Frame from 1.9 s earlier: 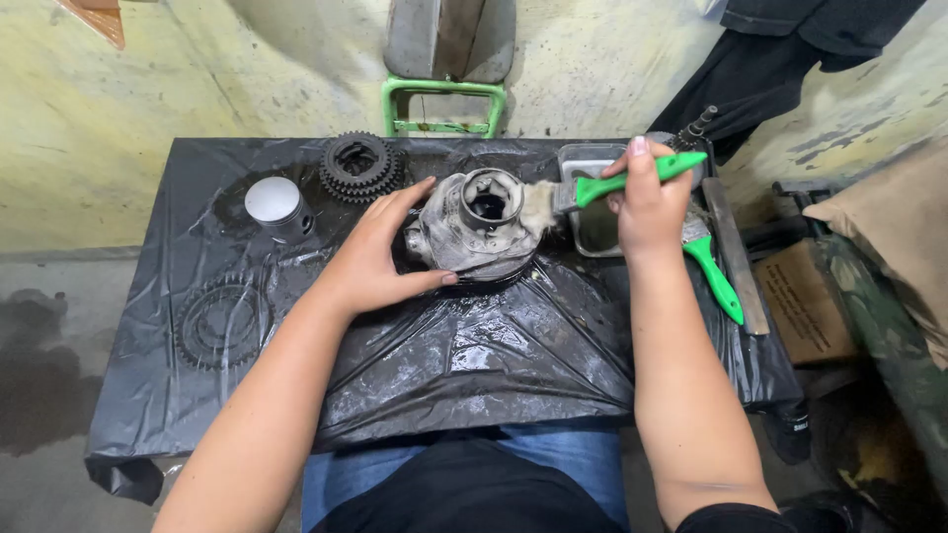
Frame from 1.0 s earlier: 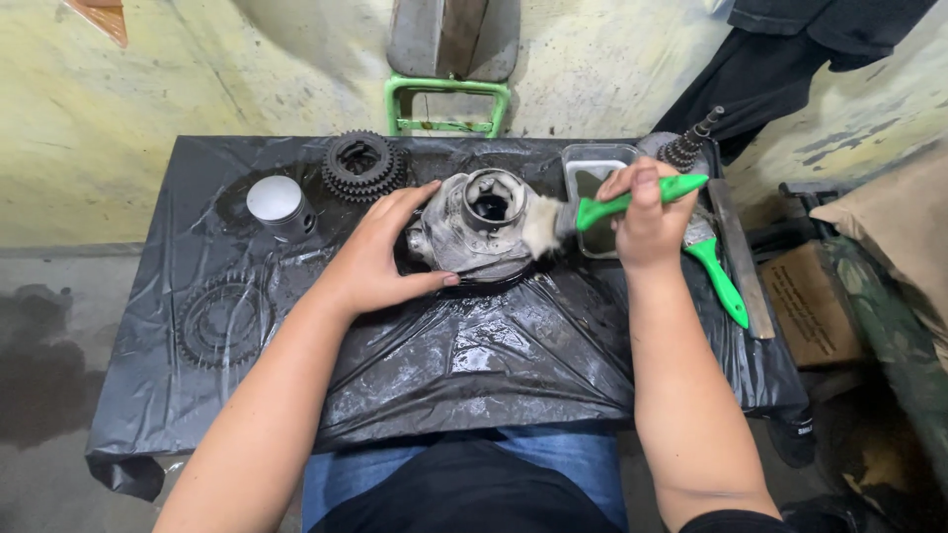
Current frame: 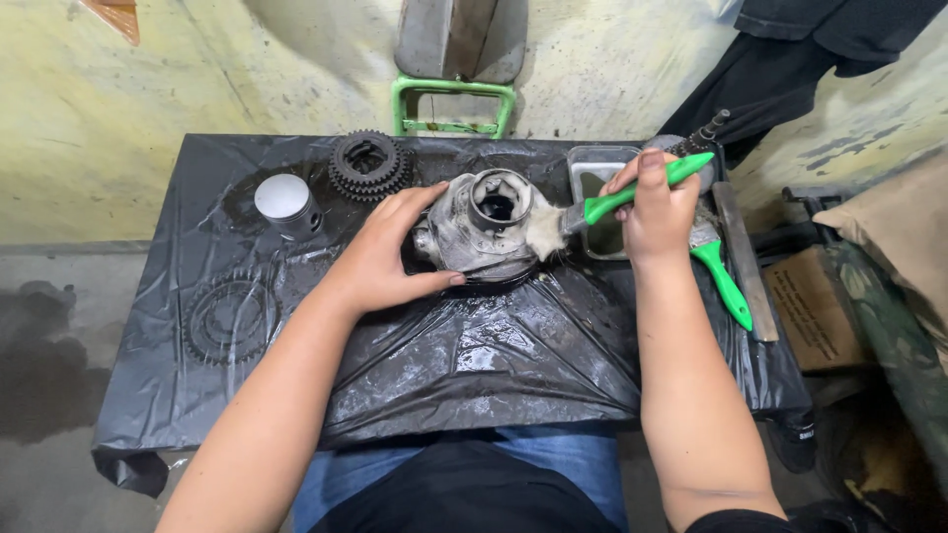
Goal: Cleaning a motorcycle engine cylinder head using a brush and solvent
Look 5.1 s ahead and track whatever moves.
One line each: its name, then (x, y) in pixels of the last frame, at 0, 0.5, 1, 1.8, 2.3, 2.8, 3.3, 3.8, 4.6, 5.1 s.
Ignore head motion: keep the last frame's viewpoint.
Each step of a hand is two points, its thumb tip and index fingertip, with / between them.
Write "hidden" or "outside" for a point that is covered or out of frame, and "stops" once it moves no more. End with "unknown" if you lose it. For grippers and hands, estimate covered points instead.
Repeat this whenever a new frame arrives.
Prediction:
green-handled paintbrush: (616, 200) (618, 190) (616, 202) (608, 220) (616, 190) (613, 189) (609, 217) (615, 191) stops
right hand: (655, 149)/(615, 190) (637, 157)/(623, 180) (652, 153)/(609, 192) (632, 162)/(600, 209) (646, 149)/(621, 183) (633, 152)/(609, 186) (636, 161)/(600, 209) (642, 153)/(609, 188) stops

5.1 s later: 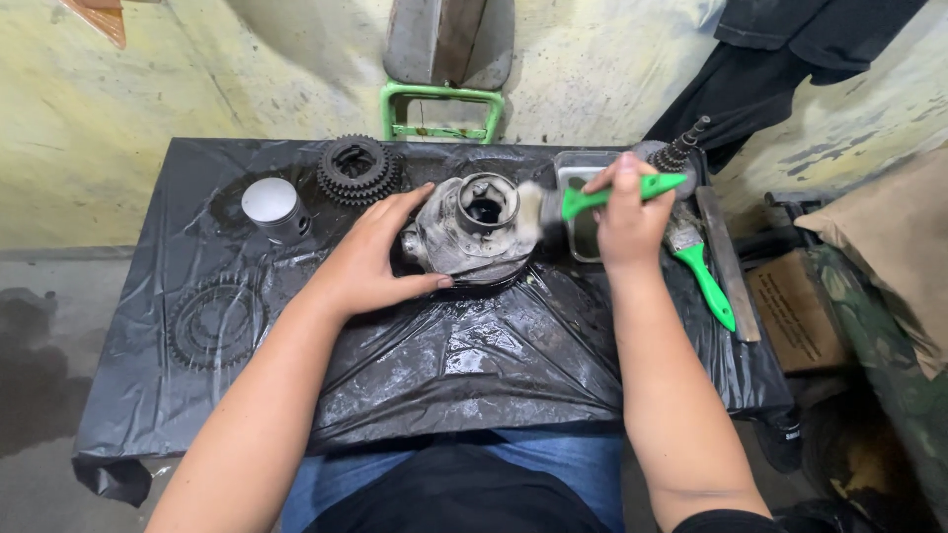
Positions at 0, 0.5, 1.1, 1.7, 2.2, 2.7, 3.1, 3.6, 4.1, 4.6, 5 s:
right hand: (629, 155)/(596, 191) (632, 155)/(594, 200) (622, 159)/(599, 196) (571, 174)/(557, 206) (571, 165)/(554, 200) (569, 175)/(553, 211) (564, 179)/(546, 215) (574, 173)/(559, 210) (571, 174)/(556, 215) (575, 167)/(556, 199) (570, 166)/(550, 206)

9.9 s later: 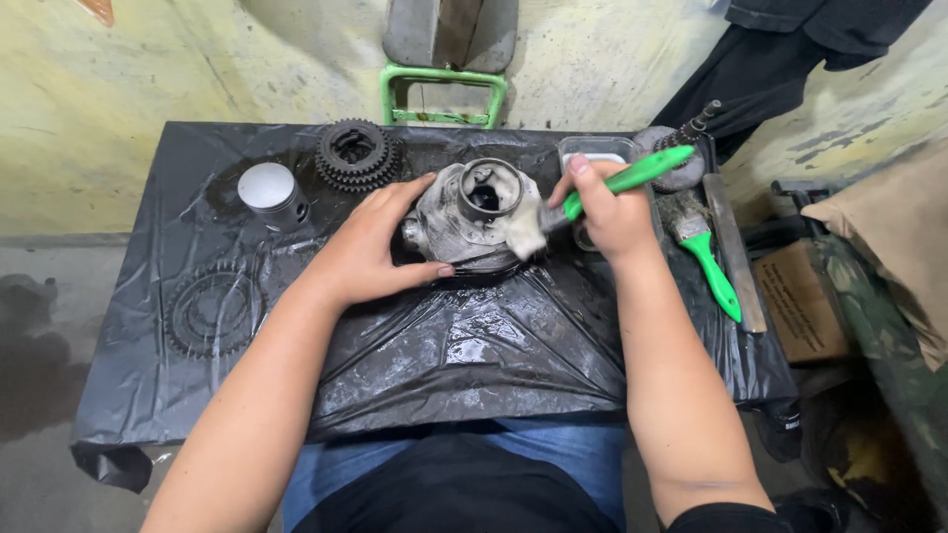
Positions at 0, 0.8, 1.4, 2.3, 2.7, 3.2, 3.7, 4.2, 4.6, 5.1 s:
green-handled paintbrush: (598, 194) (598, 181) (562, 177) (608, 184) (607, 180) (607, 181) (611, 174) (609, 175) (600, 188) (619, 172)
right hand: (573, 155)/(551, 196) (575, 148)/(555, 172) (556, 163)/(530, 157) (605, 144)/(561, 180) (609, 142)/(564, 177) (601, 143)/(561, 180) (609, 139)/(569, 174) (616, 135)/(572, 174) (590, 142)/(559, 192) (626, 131)/(583, 168)

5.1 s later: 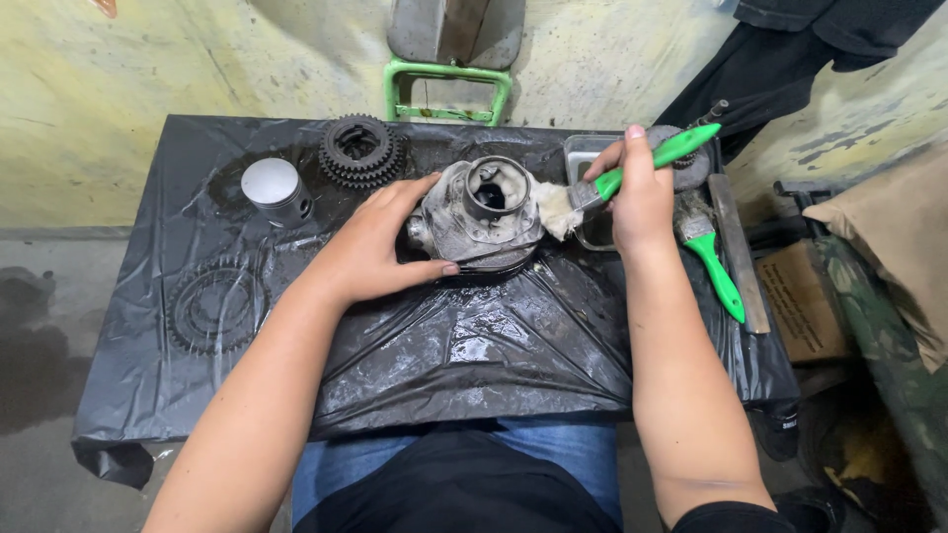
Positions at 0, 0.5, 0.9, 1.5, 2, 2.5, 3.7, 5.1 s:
green-handled paintbrush: (627, 172) (609, 161) (591, 148) (619, 172) (613, 178) (586, 167) (575, 209) (614, 184)
right hand: (635, 130)/(590, 167) (649, 128)/(591, 146) (609, 141)/(576, 148) (605, 146)/(587, 174) (594, 149)/(573, 176) (566, 150)/(553, 143) (563, 177)/(533, 217) (611, 150)/(568, 183)

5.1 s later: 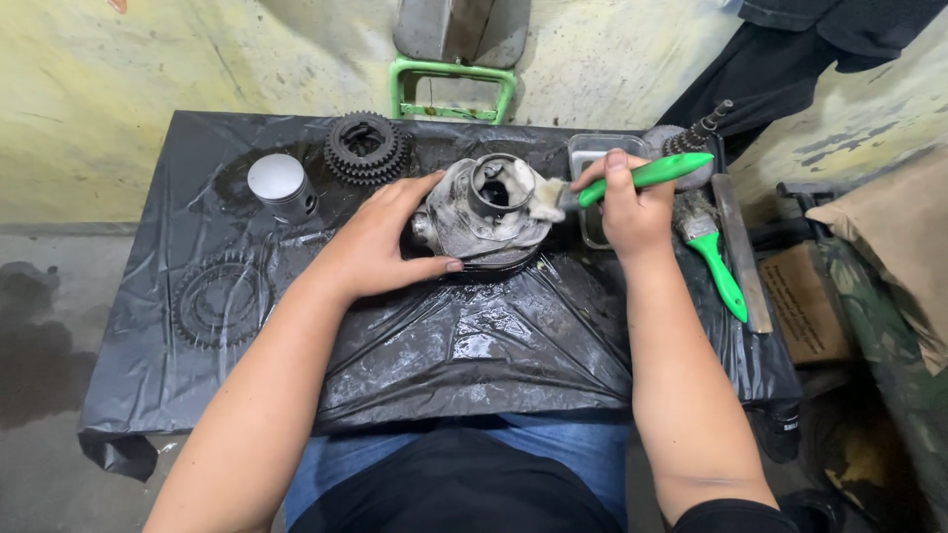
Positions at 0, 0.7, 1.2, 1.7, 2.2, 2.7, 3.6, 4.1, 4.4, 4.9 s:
green-handled paintbrush: (618, 182) (614, 169) (591, 166) (604, 171) (615, 189) (611, 178) (584, 173) (622, 191) (607, 202) (623, 169)
right hand: (614, 149)/(572, 181) (614, 136)/(576, 166) (581, 142)/(555, 145) (595, 147)/(564, 162) (604, 154)/(571, 202) (614, 139)/(572, 181) (588, 155)/(550, 152) (625, 165)/(580, 198) (621, 161)/(576, 208) (646, 139)/(592, 162)

